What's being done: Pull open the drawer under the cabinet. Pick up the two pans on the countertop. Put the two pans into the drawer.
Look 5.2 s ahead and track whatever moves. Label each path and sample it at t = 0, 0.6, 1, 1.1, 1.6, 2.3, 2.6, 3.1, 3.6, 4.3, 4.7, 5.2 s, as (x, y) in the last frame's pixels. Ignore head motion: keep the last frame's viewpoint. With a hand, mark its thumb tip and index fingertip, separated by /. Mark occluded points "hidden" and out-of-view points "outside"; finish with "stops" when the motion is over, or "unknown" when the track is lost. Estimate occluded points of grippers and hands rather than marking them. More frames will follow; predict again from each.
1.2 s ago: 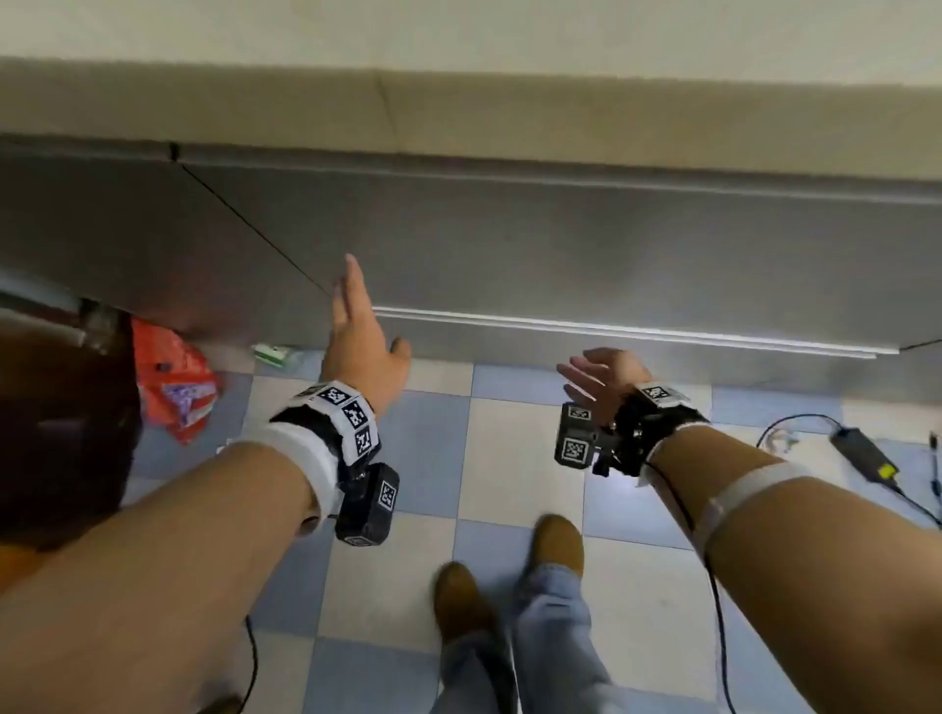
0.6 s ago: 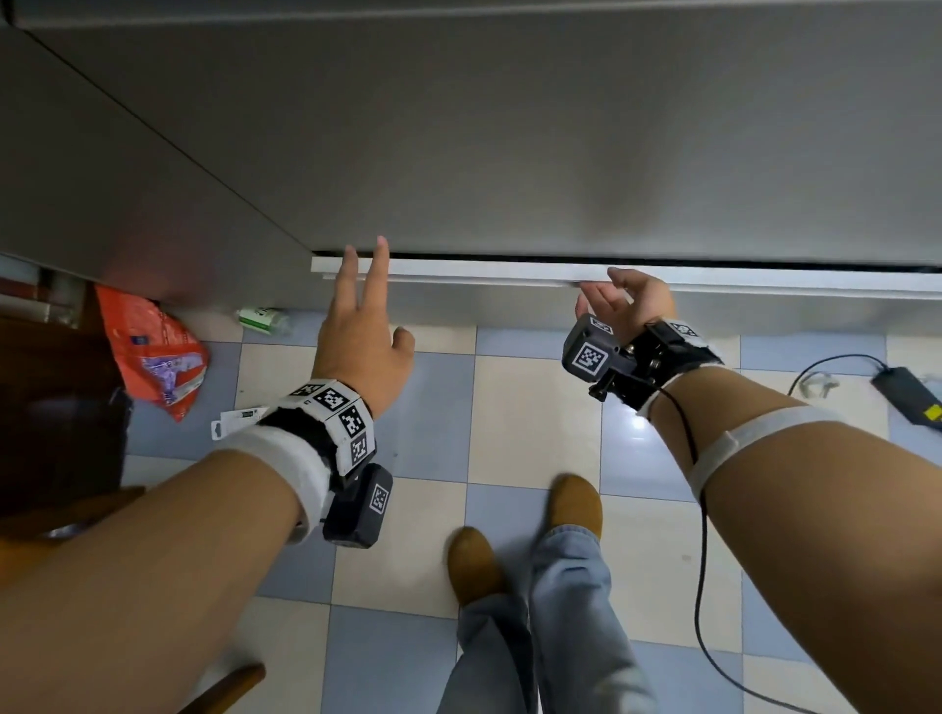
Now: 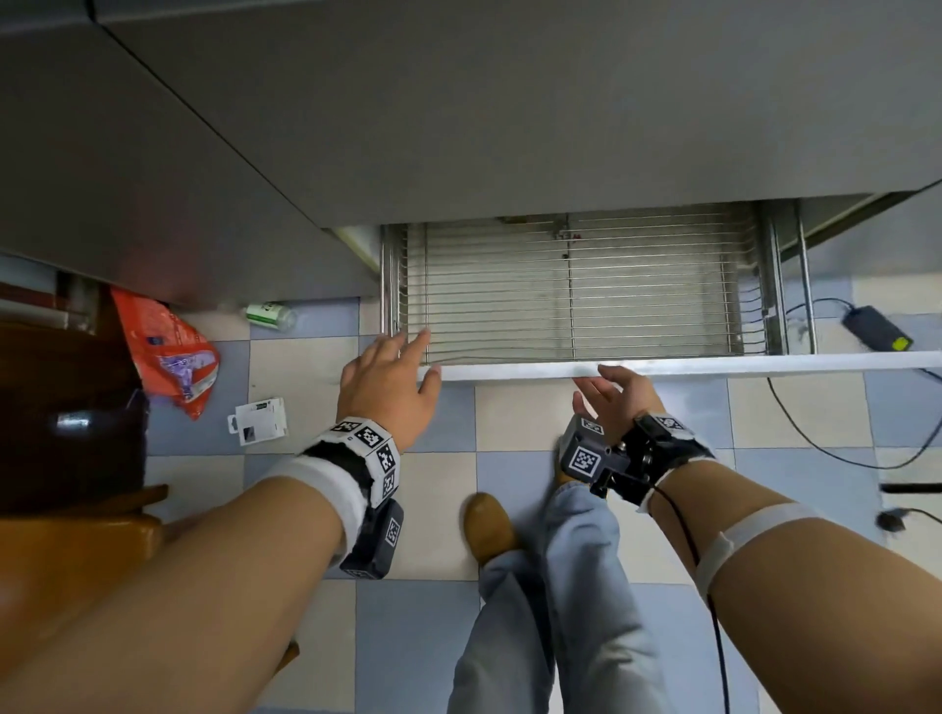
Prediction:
grey drawer with wire rack: (589, 309) (570, 302) stops
large steel wok with black handle: hidden outside outside outside outside outside outside outside hidden hidden (848, 331) (700, 261)
left hand: (432, 364)/(423, 325) (412, 226)/(416, 165) unknown
right hand: (593, 370)/(580, 371) (646, 293)/(625, 285) unknown

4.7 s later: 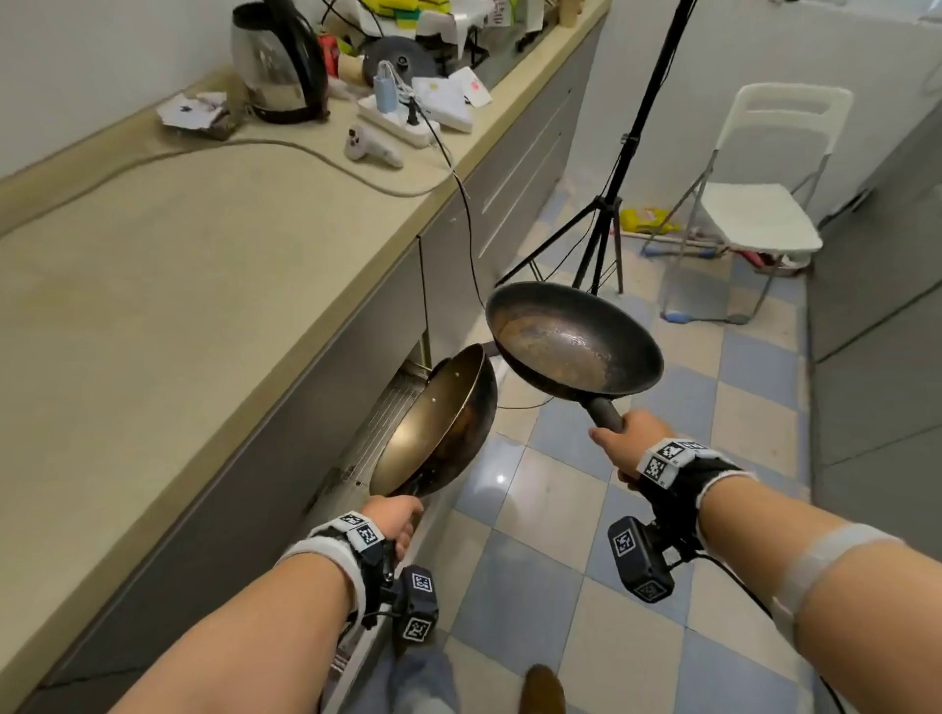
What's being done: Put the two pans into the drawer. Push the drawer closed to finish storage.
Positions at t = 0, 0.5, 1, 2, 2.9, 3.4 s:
grey drawer with wire rack: (390, 493) (390, 493) (390, 493) (390, 493) (390, 493) (393, 467)
large steel wok with black handle: (436, 423) (395, 431) (384, 462) (387, 449) stops
small black pan with wooden handle: (574, 340) (474, 365) (417, 394) (381, 449) stops
left hand: (420, 513)/(410, 519) (381, 491)/(375, 504) (371, 516)/(368, 523) (331, 547)/(329, 535) (388, 527)/(404, 532) (387, 537)/(399, 553)
right hand: (592, 428)/(610, 446) (500, 428)/(516, 441) (452, 431)/(455, 433) (374, 534)/(387, 523) (468, 460)/(466, 465) (451, 453)/(450, 454)

